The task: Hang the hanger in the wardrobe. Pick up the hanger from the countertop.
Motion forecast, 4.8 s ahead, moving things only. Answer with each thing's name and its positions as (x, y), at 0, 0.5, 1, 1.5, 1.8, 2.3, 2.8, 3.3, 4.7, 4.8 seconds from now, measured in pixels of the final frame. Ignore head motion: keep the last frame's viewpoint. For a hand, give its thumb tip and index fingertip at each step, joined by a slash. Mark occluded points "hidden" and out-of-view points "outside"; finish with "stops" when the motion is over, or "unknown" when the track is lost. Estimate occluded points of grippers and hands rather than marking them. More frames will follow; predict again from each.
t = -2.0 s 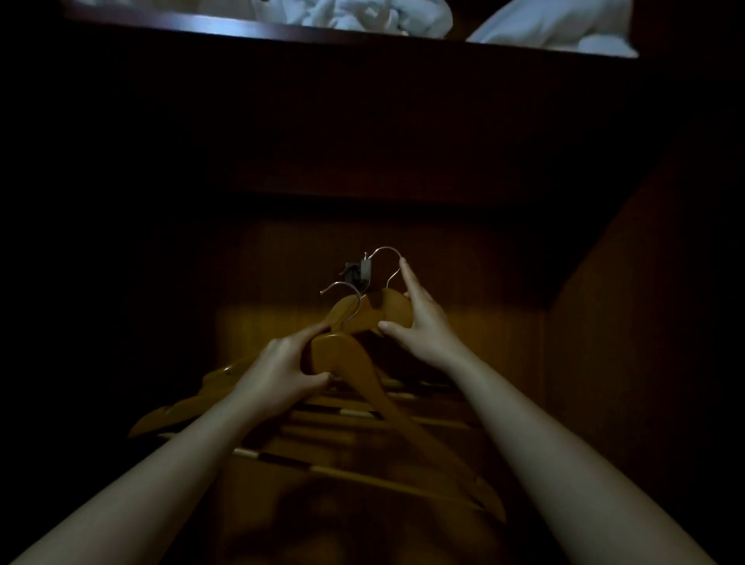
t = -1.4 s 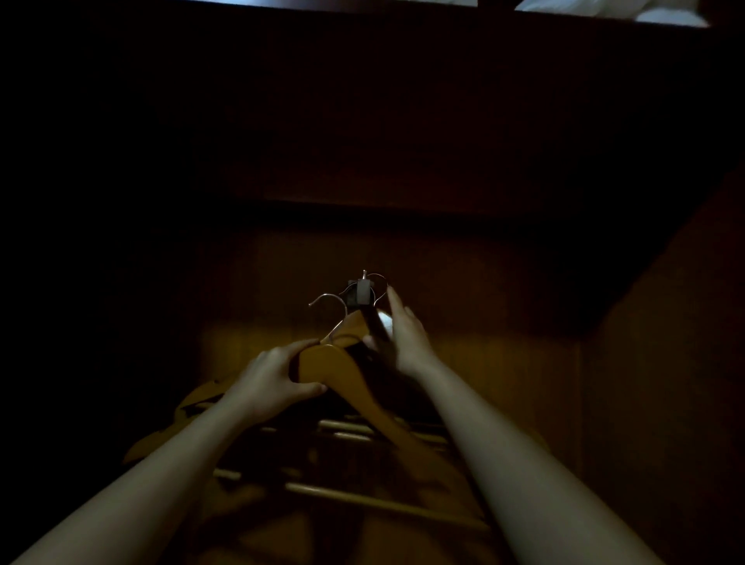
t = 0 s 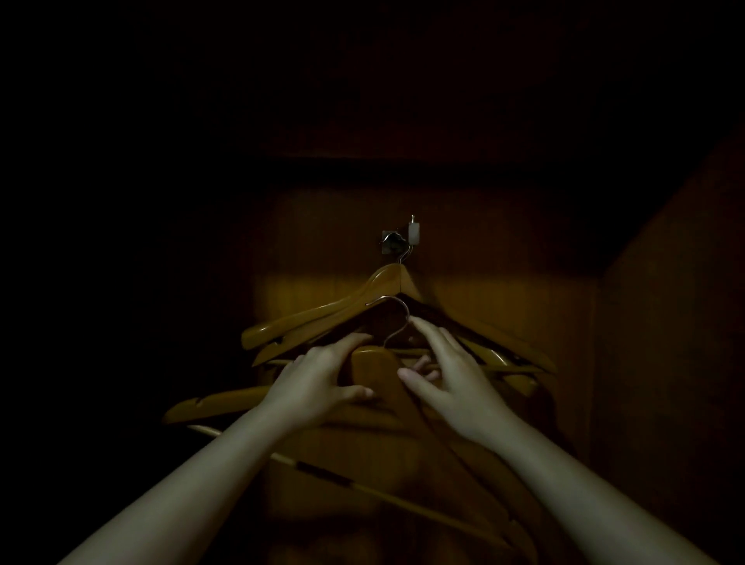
slim wooden hanger: (375, 368) (434, 348) (429, 270) (399, 282) (399, 283) (401, 284) (397, 291) (397, 291) hidden hidden
left hand: (374, 390)/(375, 329) (425, 373)/(414, 299) (384, 296)/(383, 258) (360, 313)/(357, 285) (361, 315)/(353, 281) (374, 330)/(353, 291) (412, 449)/(414, 404) outside unknown
right hand: (395, 367)/(400, 309) (430, 368)/(439, 305) (435, 291)/(446, 232) (396, 297)/(401, 258) (402, 295)/(408, 255) (407, 329)/(409, 289) (438, 421)/(432, 405) outside unknown

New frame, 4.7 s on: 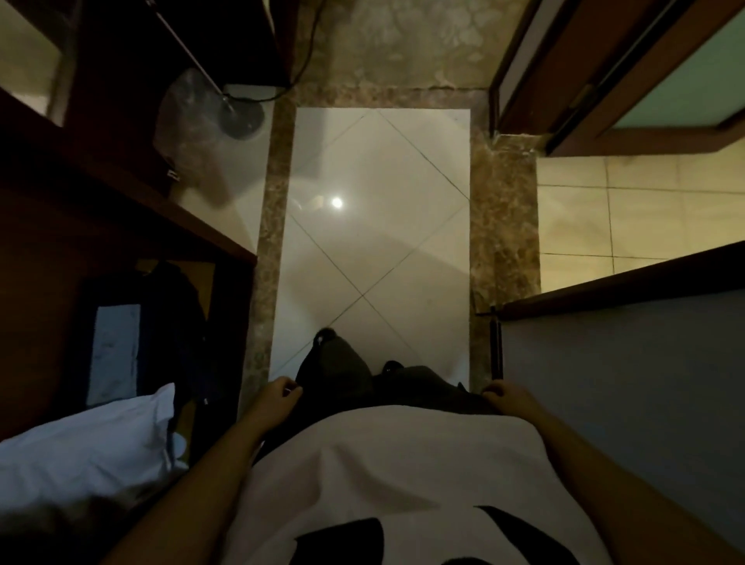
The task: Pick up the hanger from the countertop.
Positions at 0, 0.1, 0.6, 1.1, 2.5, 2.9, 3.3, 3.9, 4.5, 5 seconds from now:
left hand: (298, 388)/(295, 390) (303, 373)/(300, 377) (294, 238)/(294, 248) (321, 115)/(319, 128) outside outside outside outside outside outside
right hand: (490, 395)/(493, 401) (485, 380)/(484, 384) (429, 202)/(429, 211) (447, 78)/(444, 90) outside outside outside outside outside outside

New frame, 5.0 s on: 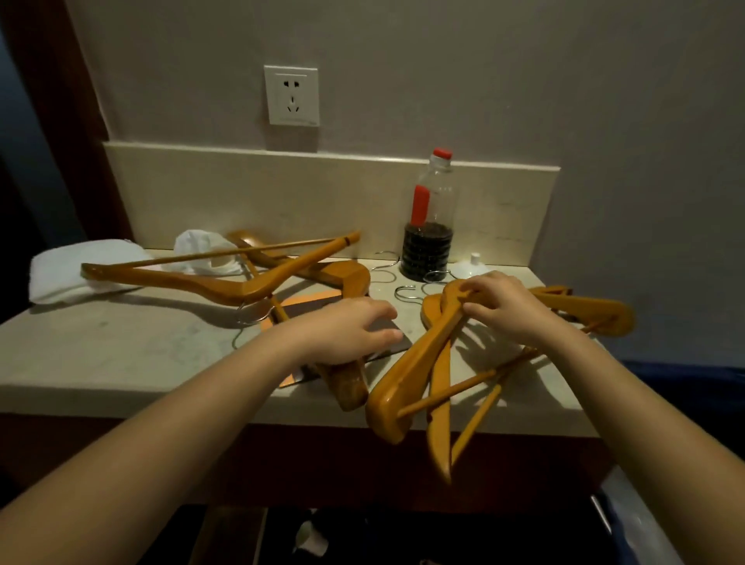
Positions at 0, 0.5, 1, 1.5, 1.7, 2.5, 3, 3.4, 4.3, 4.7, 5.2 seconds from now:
thick wide-shouldered wooden hanger: (456, 299) (466, 296) (474, 263) (432, 199) (359, 180) (130, 217) (152, 248) (172, 236) hidden hidden hidden
slim wooden hanger: (433, 311) (433, 311) (433, 311) (433, 311) (433, 311) (437, 312) (446, 297) (508, 237) (123, 409) outside outside
left hand: (406, 329)/(404, 310) (451, 331)/(435, 305) (480, 313)/(460, 279) (447, 262)/(445, 263) (375, 250)/(375, 262) (161, 315)/(168, 324) (203, 358)/(212, 375) (251, 384)/(261, 408) unknown
right hand: (458, 302)/(455, 285) (476, 298)/(475, 272) (491, 275)/(490, 241) (459, 211)/(452, 167) (394, 201)/(382, 145) (399, 332)/(436, 307) (446, 334)/(467, 286) (545, 307)/(569, 248) outside outside outside

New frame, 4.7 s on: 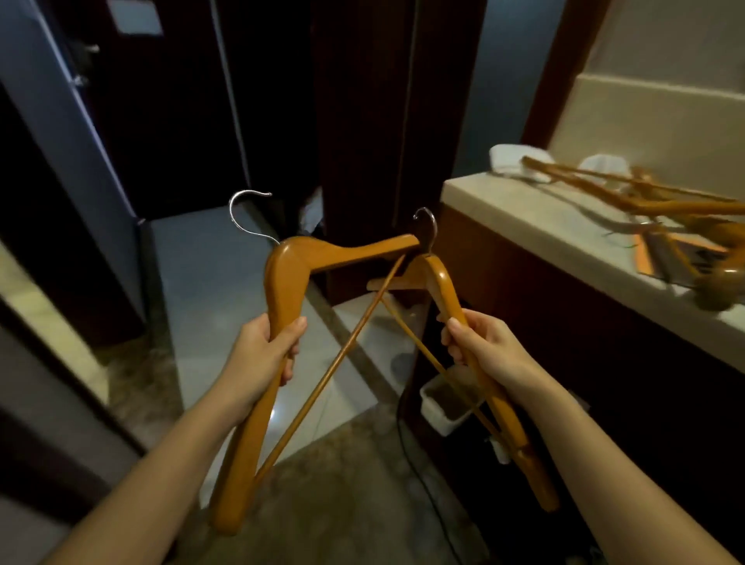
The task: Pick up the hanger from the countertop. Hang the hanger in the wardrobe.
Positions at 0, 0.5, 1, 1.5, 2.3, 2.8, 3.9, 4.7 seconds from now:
thick wide-shouldered wooden hanger: (291, 262) (237, 401) (243, 429) (250, 375) (209, 299) (220, 238) (200, 188) (241, 157)
slim wooden hanger: (428, 273) (338, 388) (380, 431) (367, 342) (294, 261) (288, 231) (253, 185) (275, 148)
left hand: (304, 316)/(300, 340) (232, 443)/(232, 449) (243, 460)/(242, 458) (257, 396)/(255, 396) (208, 308)/(204, 312) (217, 245)/(214, 248) (191, 191)/(190, 193) (232, 159)/(232, 161)
right hand: (445, 320)/(439, 337) (356, 416)/(354, 425) (391, 453)/(395, 455) (377, 354)/(377, 359) (306, 271)/(305, 276) (293, 235)/(300, 246) (259, 192)/(264, 198) (278, 159)/(281, 161)

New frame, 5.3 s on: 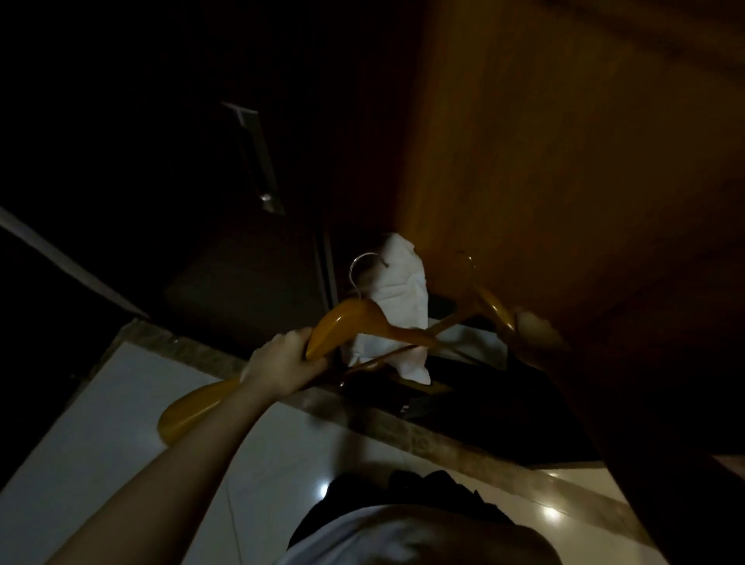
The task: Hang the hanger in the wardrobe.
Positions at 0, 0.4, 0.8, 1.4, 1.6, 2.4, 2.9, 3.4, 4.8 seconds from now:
thick wide-shouldered wooden hanger: (355, 318) (434, 259) (552, 134) outside outside hidden outside outside (573, 295)
slim wooden hanger: (484, 301) (558, 252) (656, 126) outside outside outside outside outside outside
left hand: (326, 359)/(316, 359) (403, 292)/(396, 261) (486, 181)/(528, 72) outside unknown
right hand: (496, 325)/(502, 324) (562, 292)/(588, 274) (694, 182)/(716, 154) unknown

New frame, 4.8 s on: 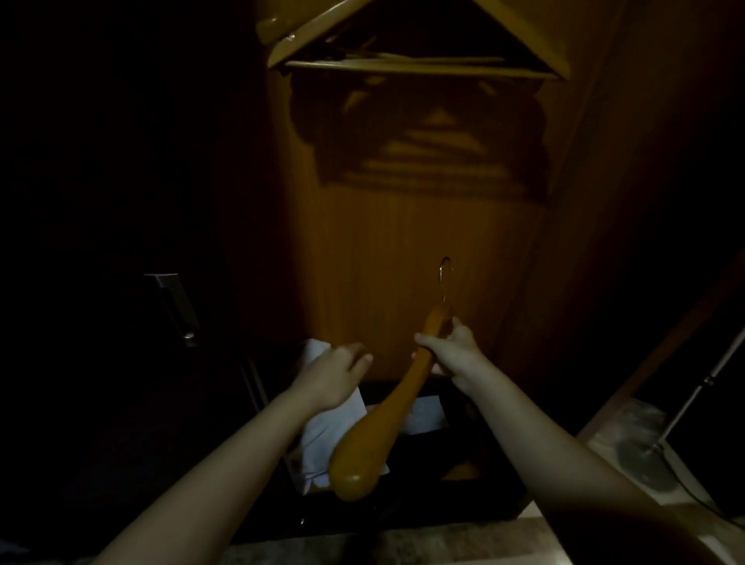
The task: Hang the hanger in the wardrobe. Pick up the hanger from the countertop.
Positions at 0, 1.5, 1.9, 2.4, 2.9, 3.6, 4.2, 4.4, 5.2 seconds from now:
thick wide-shouldered wooden hanger: (434, 328) outside outside outside outside outside hidden hidden hidden
left hand: (373, 351)/(371, 359) (450, 1)/outside outside outside (404, 6)/outside (461, 258)/(464, 244) (448, 555)/(446, 557) outside outside
right hand: (411, 338)/(438, 314) (530, 10)/outside outside outside (446, 4)/outside (505, 267)/(497, 253) outside outside outside

